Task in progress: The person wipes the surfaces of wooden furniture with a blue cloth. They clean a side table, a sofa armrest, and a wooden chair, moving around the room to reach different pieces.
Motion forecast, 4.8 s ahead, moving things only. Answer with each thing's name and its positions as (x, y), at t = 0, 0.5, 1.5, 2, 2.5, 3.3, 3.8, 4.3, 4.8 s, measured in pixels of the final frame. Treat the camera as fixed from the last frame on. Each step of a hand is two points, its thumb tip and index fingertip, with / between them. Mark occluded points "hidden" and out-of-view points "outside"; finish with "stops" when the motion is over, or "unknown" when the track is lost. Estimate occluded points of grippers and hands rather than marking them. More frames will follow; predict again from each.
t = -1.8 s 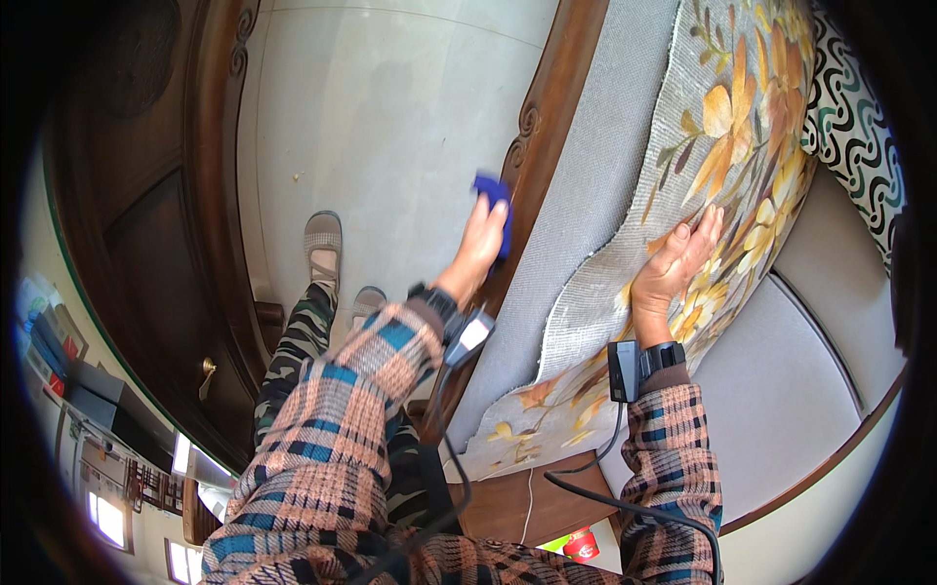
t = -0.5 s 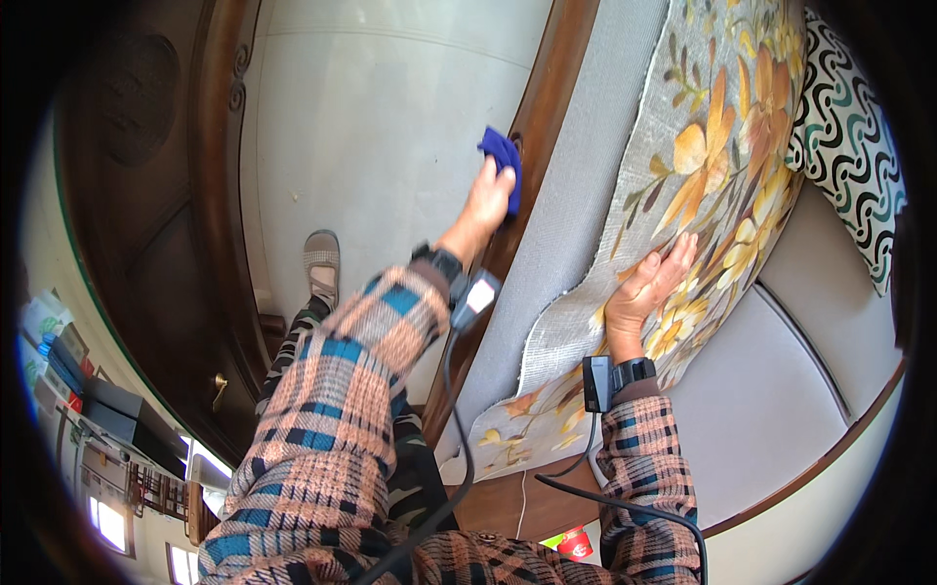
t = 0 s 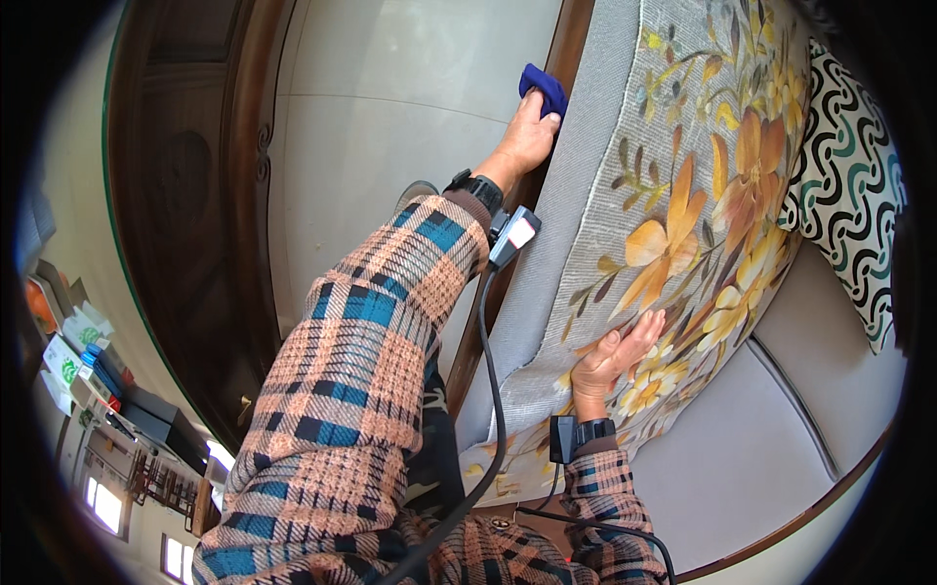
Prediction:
blue cleaning cloth: (545, 89) (507, 181) (561, 26) (518, 157) outside outside outside outside outside
floral sofa seat cover: (674, 234) (677, 218) (708, 120) (718, 81) (720, 77) (709, 17) (712, 20) (716, 31) (716, 34)
left hand: (554, 118)/(549, 98) (509, 167)/(514, 162) (566, 24)/(565, 26) (523, 135)/(518, 145) outside outside outside outside outside
right hand: (614, 332)/(650, 312) (609, 336)/(645, 315) outside outside/(760, 4) outside/(758, 7) (740, 5)/(757, 10) (737, 8)/(754, 22) (741, 13)/(758, 35) (741, 17)/(761, 37)

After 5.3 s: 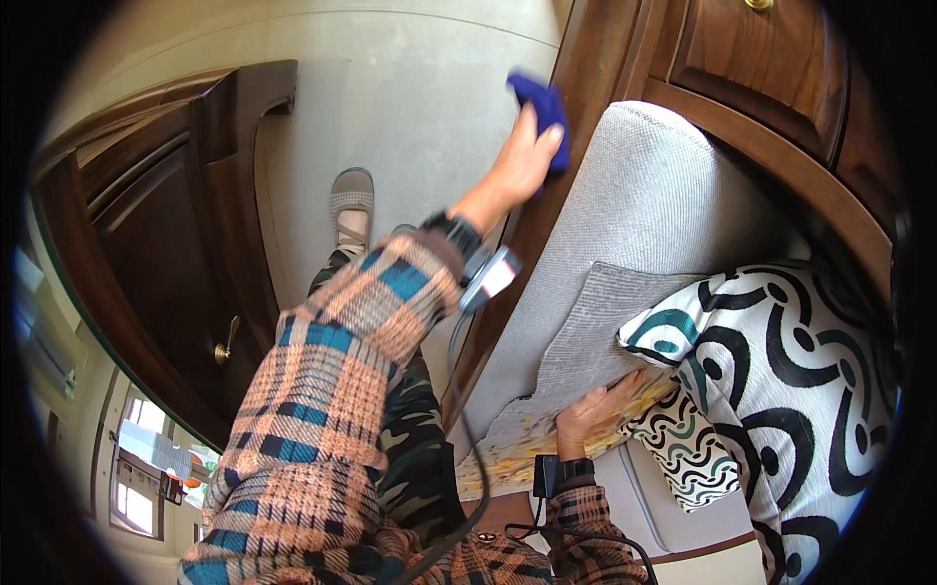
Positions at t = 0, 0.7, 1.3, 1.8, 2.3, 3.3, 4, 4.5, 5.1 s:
blue cleaning cloth: (543, 110) (567, 54) outside outside (586, 4) (503, 186) (574, 412) (595, 563) hidden
floral sofa seat cover: (553, 409) (550, 397) (545, 422) (545, 431) (526, 442) (536, 408) stops
left hand: (558, 134)/(546, 101) (583, 80)/(568, 45) outside outside (589, 38)/(588, 4) (509, 183)/(509, 172) (528, 527)/(590, 400) outside/(599, 553) unknown
right hand: (602, 384)/(638, 370) (597, 385)/(628, 370) (586, 399)/(614, 380) (589, 403)/(615, 385) (582, 407)/(599, 389) (584, 396)/(616, 375) (551, 479)/(547, 409) (603, 572)/(599, 525) outside/(683, 580)

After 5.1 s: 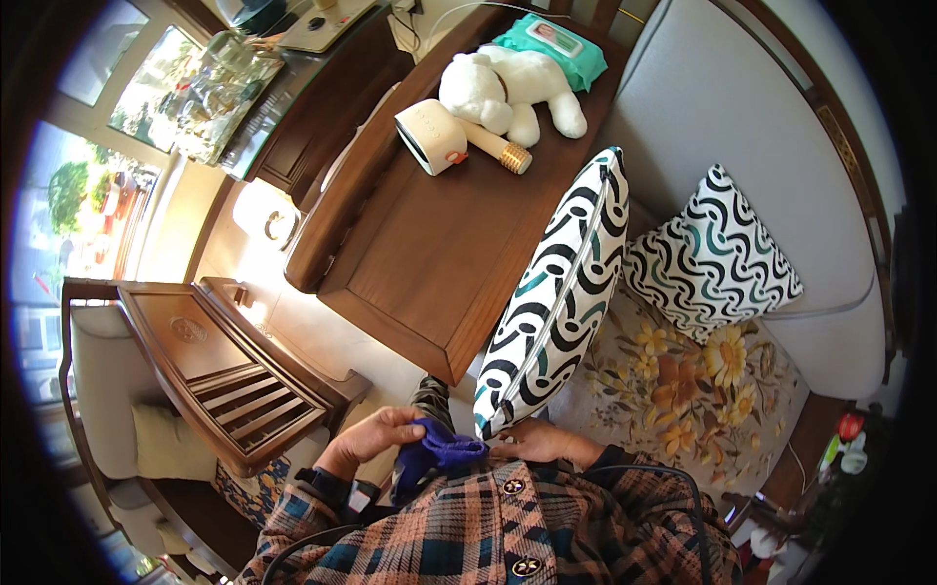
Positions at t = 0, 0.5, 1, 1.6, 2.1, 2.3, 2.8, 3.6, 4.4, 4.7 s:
blue cleaning cloth: (435, 455) (388, 426) (514, 442) (539, 525) (573, 547) (532, 524) (588, 520) (626, 522) (719, 524) (755, 516)
left hand: (420, 429)/(431, 432) (378, 414)/(378, 412) (491, 484)/(486, 482) (550, 476)/(558, 461) (554, 488)/(566, 467) (539, 506)/(536, 497) (599, 523)/(595, 516) (649, 518)/(642, 514) (737, 515)/(732, 513) (765, 512)/(762, 511)
right hand: (490, 453)/(488, 443) (483, 458)/(481, 443) (511, 487)/(531, 458) (563, 526)/(565, 516) (579, 553)/(580, 534) (565, 544)/(566, 518) (538, 573)/(539, 560) (559, 577)/(560, 566) (654, 576)/(652, 568) (687, 581)/(686, 575)

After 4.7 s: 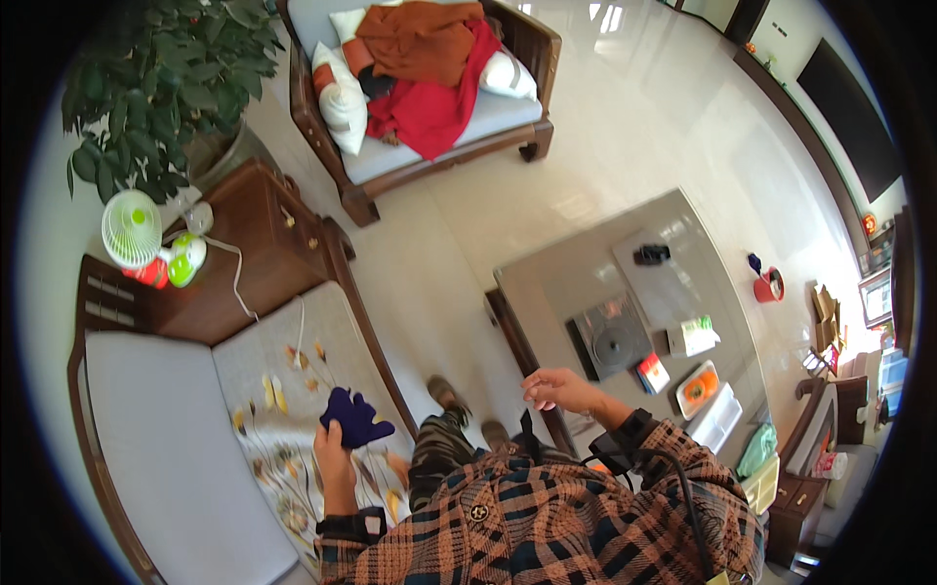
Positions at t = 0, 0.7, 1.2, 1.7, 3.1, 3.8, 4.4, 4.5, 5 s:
blue cleaning cloth: (356, 418) (431, 177) (404, 105) (311, 109) (306, 65) (305, 62) (304, 60) (304, 67) (305, 82)
cream pillow with brown leather band: (338, 97) (338, 97) (338, 97) (338, 97) (340, 96) (348, 108) (347, 114) (347, 114) (351, 100)
left hand: (335, 420)/(339, 408) (404, 167)/(419, 172) (403, 103)/(404, 105) (313, 116)/(304, 103) (309, 70)/(298, 64) (302, 52)/(301, 45) (305, 66)/(298, 60) (305, 73)/(298, 65) (308, 88)/(296, 79)
right hand: (531, 389)/(523, 387) (441, 168)/(436, 176) (418, 97)/(412, 108) (430, 100)/(428, 110) (342, 93)/(348, 91) (345, 108)/(350, 106) (345, 109)/(350, 108) (345, 109)/(350, 108) (358, 92)/(358, 90)

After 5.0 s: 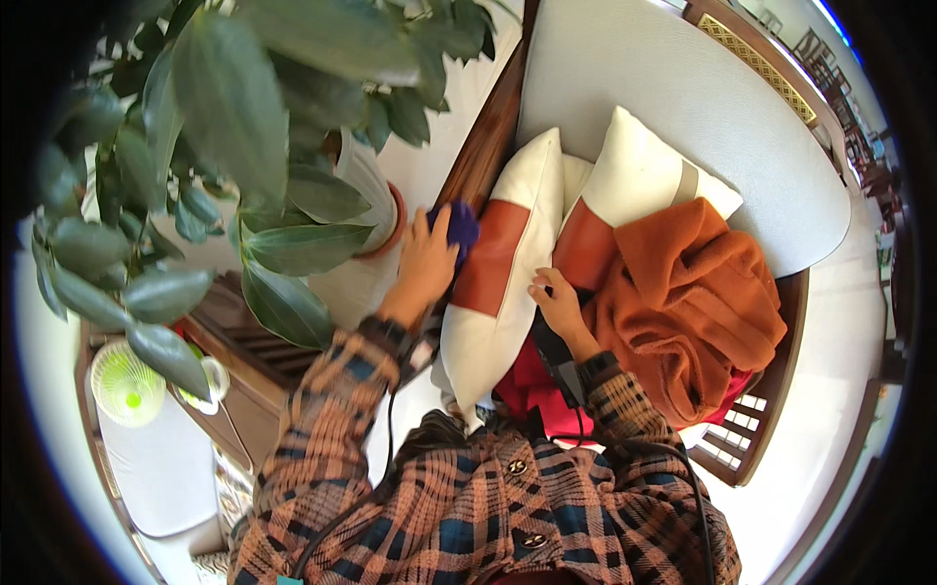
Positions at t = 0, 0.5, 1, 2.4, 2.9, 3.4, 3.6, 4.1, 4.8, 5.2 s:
blue cleaning cloth: (455, 231) (411, 338) (419, 299) (409, 354) (407, 349) (406, 340) (410, 336) (425, 363) (428, 341) (434, 347)
left hand: (451, 250)/(443, 208) (417, 363)/(402, 326) (414, 315)/(402, 281) (411, 359)/(413, 351) (412, 352)/(411, 345) (414, 347)/(412, 341) (420, 345)/(416, 340) (433, 363)/(425, 360) (437, 343)/(431, 340) (447, 348)/(427, 346)
right hand: (532, 290)/(536, 278) (568, 412)/(571, 403) (546, 464)/(551, 455) (571, 441)/(568, 429) (400, 290)/(397, 272) (393, 249)/(400, 240) (394, 236)/(403, 231) (389, 221)/(403, 212) (388, 218)/(392, 195) (382, 214)/(386, 189)

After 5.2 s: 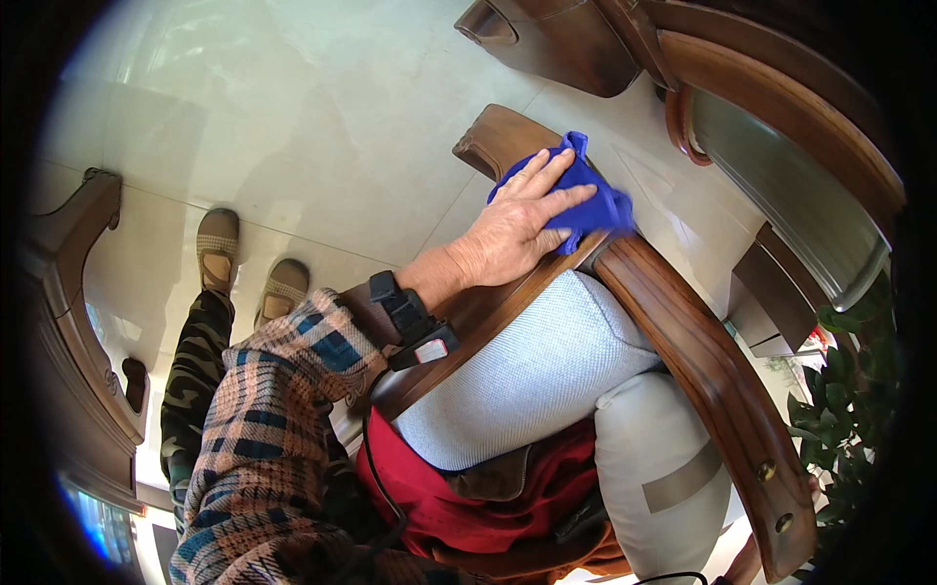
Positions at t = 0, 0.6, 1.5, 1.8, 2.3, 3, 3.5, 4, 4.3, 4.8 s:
blue cleaning cloth: (571, 197) (482, 105) (546, 215) (492, 265) (463, 304) (407, 302) (491, 248) (361, 355) (410, 305) (346, 384)
left hand: (557, 230)/(582, 185) (501, 113)/(500, 121) (528, 258)/(543, 220) (490, 294)/(510, 255) (453, 339)/(477, 310) (418, 327)/(426, 306) (484, 291)/(480, 237) (381, 375)/(380, 357) (420, 337)/(414, 308) (363, 403)/(349, 371)
right hand: (813, 482)/(814, 465) (813, 493)/(815, 476) (800, 513)/(803, 493) (800, 511)/(803, 492) (802, 502)/(805, 483) (809, 488)/(812, 466) (810, 486)/(815, 462) (810, 487)/(817, 460) (816, 484)/(823, 457) (835, 474)/(841, 443)

